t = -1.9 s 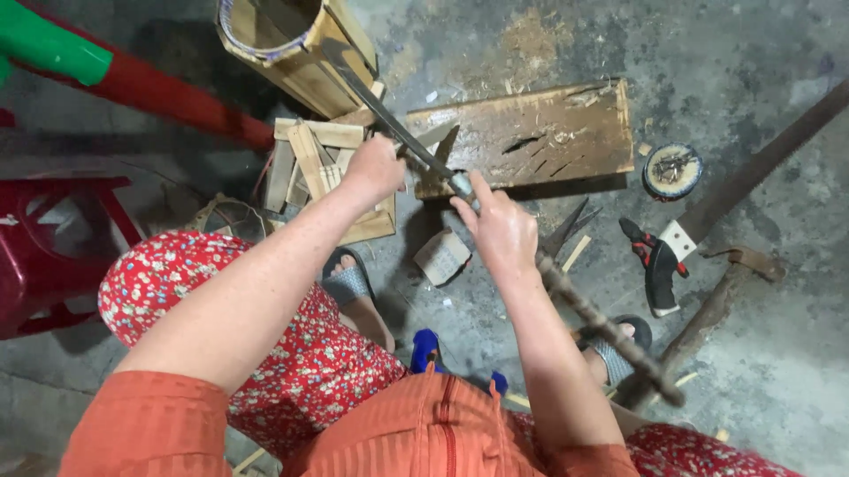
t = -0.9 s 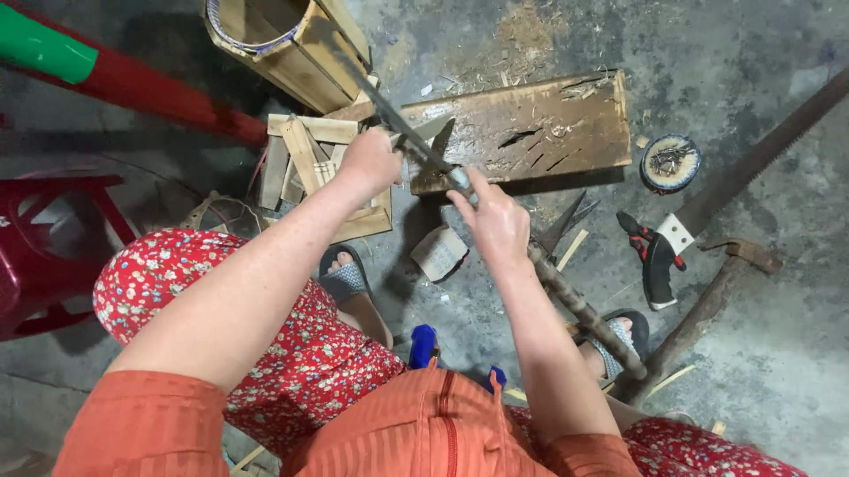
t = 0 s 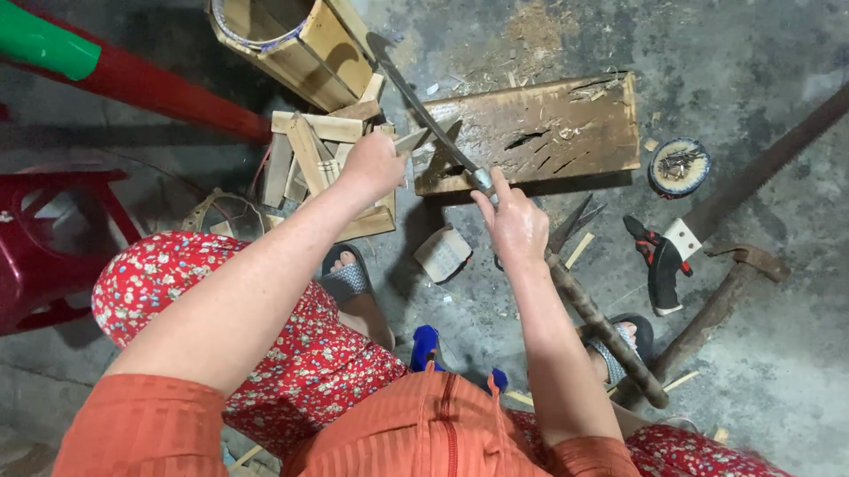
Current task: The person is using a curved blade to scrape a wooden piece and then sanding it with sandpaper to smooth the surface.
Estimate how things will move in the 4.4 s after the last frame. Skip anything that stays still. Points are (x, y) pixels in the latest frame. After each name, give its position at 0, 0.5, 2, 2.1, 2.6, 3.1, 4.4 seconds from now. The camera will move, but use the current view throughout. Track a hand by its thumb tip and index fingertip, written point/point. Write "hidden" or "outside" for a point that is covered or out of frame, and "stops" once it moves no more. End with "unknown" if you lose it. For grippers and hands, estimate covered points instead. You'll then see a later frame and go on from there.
long-handled curved blade: (483, 180) (483, 179) (550, 138) (566, 138) (501, 191) (556, 151) (475, 193)
wide pale wooden slat: (411, 140) (409, 139) (541, 82) (557, 71) (445, 140) (415, 108) (422, 133)
left hand: (410, 157)/(409, 182) (408, 156)/(408, 183) (495, 164)/(513, 95) (506, 177)/(518, 100) (436, 97)/(417, 18) (404, 96)/(398, 70) (407, 153)/(402, 159)
right hand: (469, 195)/(494, 172) (468, 194)/(490, 173) (513, 142)/(513, 157) (517, 136)/(522, 148) (474, 207)/(496, 219) (527, 165)/(543, 157) (463, 208)/(479, 188)

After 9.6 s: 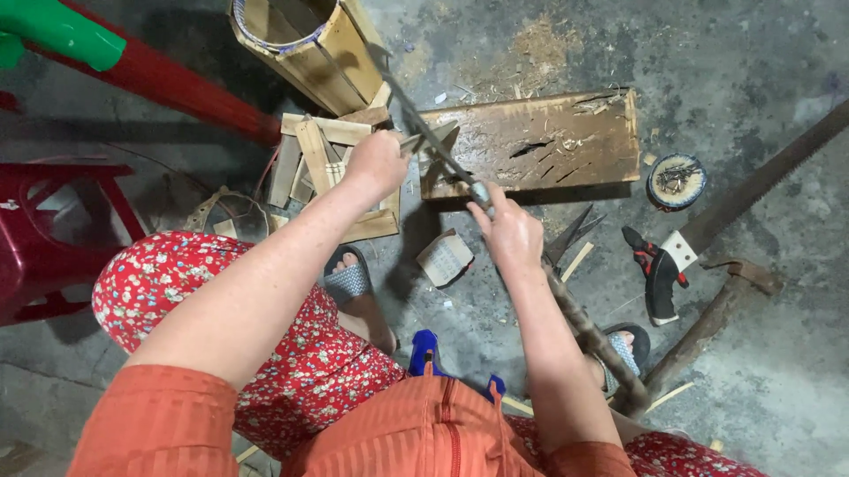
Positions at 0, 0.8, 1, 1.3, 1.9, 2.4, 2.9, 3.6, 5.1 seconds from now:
long-handled curved blade: (480, 193) (499, 196) (481, 197) (501, 194) (493, 196) (498, 193) (496, 193) (494, 196) (504, 194)
wide pale wooden slat: (417, 143) (418, 150) (418, 151) (424, 157) (428, 166) (435, 161) (436, 162) (434, 164) (436, 154)
left hand: (409, 161)/(405, 166) (413, 165)/(413, 169) (415, 170)/(416, 171) (415, 175)/(420, 168) (409, 184)/(414, 184) (415, 186)/(424, 184) (418, 189)/(425, 187) (418, 188)/(424, 185) (418, 180)/(420, 174)
right hand: (464, 208)/(482, 188) (485, 208)/(503, 195) (468, 208)/(485, 187) (489, 208)/(505, 189) (483, 208)/(501, 191) (486, 206)/(504, 194) stops

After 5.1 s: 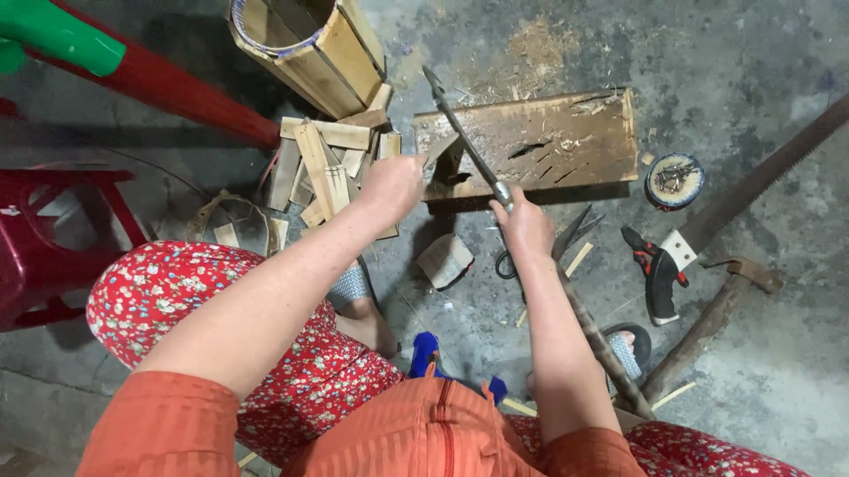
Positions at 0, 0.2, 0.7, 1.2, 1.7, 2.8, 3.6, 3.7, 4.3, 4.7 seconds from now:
long-handled curved blade: (501, 193) (506, 184) (463, 191) (470, 192) (467, 192) (495, 192) (489, 191) (499, 193) stops
wide pale wooden slat: (432, 154) (428, 137) (426, 137) (428, 139) (428, 138) (423, 145) (426, 148) stops
left hand: (415, 181)/(417, 174) (428, 159)/(427, 159) (407, 148)/(409, 145) (415, 147)/(411, 148) (414, 149)/(414, 146) (421, 156)/(416, 156) (423, 156)/(417, 145) (421, 158)/(417, 147) (429, 165)/(430, 160) (428, 169)/(429, 156)
right hand: (486, 202)/(504, 200) (488, 198)/(509, 198) (449, 203)/(470, 190) (457, 205)/(479, 197) (453, 200)/(475, 191) (474, 204)/(496, 201) (474, 202)/(492, 195) (484, 203)/(503, 199) (479, 203)/(497, 192) (483, 202)/(502, 192)

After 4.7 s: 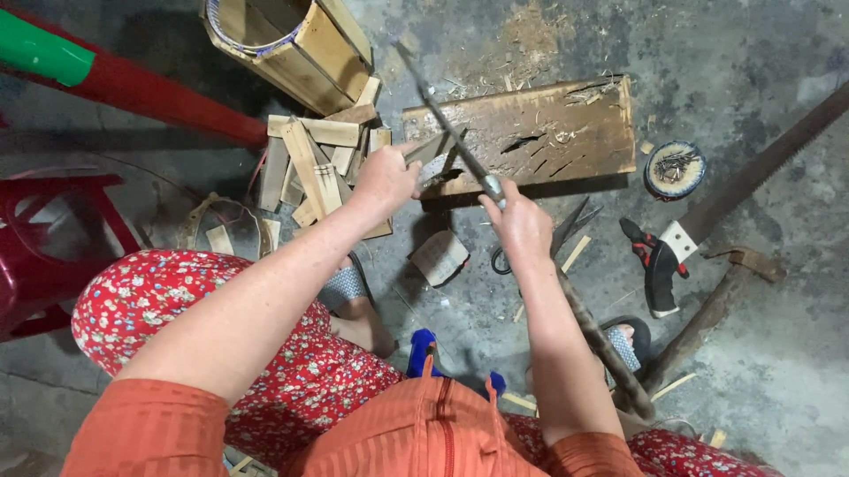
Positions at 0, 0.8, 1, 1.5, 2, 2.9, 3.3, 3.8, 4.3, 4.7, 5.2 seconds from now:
long-handled curved blade: (492, 187) (500, 191) (480, 191) (487, 193) (490, 193) (509, 212) (505, 223) (535, 232) (580, 222) (560, 203) (565, 221)
wide pale wooden slat: (422, 151) (426, 153) (419, 154) (423, 157) (429, 154) (425, 152) (440, 161) (426, 160) (334, 160) (338, 170) (338, 178)
left hand: (422, 169)/(423, 156) (425, 169)/(427, 156) (427, 169)/(429, 157) (429, 170)/(433, 169) (429, 168)/(430, 165) (417, 170)/(413, 172) (412, 185)/(411, 196) (397, 185)/(401, 198) (304, 208)/(331, 160) (314, 217)/(329, 190) (392, 323)/(442, 207)
right hand: (479, 200)/(498, 189) (483, 203)/(503, 194) (465, 204)/(486, 193) (473, 206)/(494, 196) (477, 206)/(498, 195) (495, 223)/(514, 218) (491, 235)/(510, 221) (518, 238)/(537, 234) (565, 227)/(583, 215) (540, 202)/(551, 182) (437, 275)/(416, 259)

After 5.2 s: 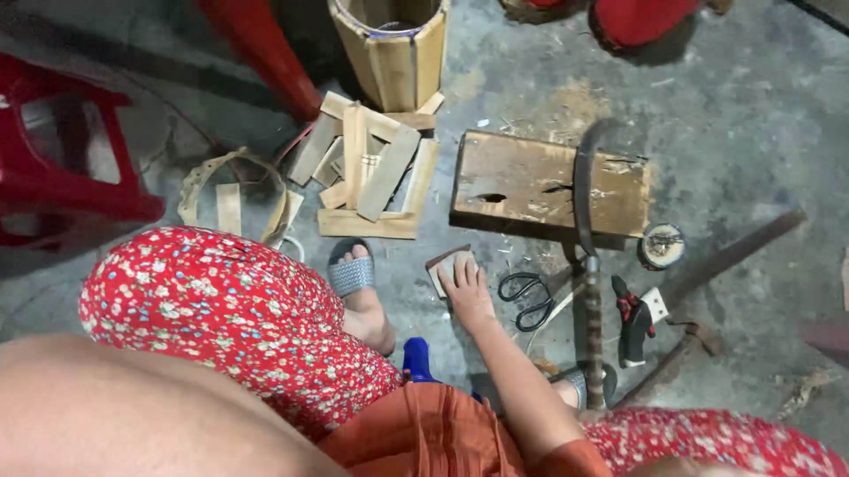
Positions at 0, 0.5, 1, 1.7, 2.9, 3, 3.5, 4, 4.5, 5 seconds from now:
piece of sandpaper: (451, 270) (448, 266) (447, 267) (448, 268) (489, 192) (500, 200) (456, 183) (515, 196) (461, 182) (483, 197)
greyish wooden slat: (313, 148) (312, 148) (310, 148) (312, 142) (469, 190) (473, 186) (495, 187) (481, 182) (494, 193) (463, 183)
left hand: (635, 287)/(703, 205) (525, 107)/(568, 55) (313, 175)/(311, 175) (311, 157)/(305, 169) (465, 174)/(448, 174) (463, 170)/(444, 169) (454, 162)/(452, 167) (473, 193)/(461, 160) (458, 193)/(447, 173) (465, 170)/(446, 169)
right hand: (453, 287)/(439, 267) (452, 278)/(437, 257) (447, 281)/(437, 261) (449, 281)/(437, 260) (489, 219)/(485, 185) (494, 225)/(495, 190) (454, 216)/(448, 174) (512, 186)/(526, 167) (462, 208)/(452, 172) (473, 221)/(475, 187)

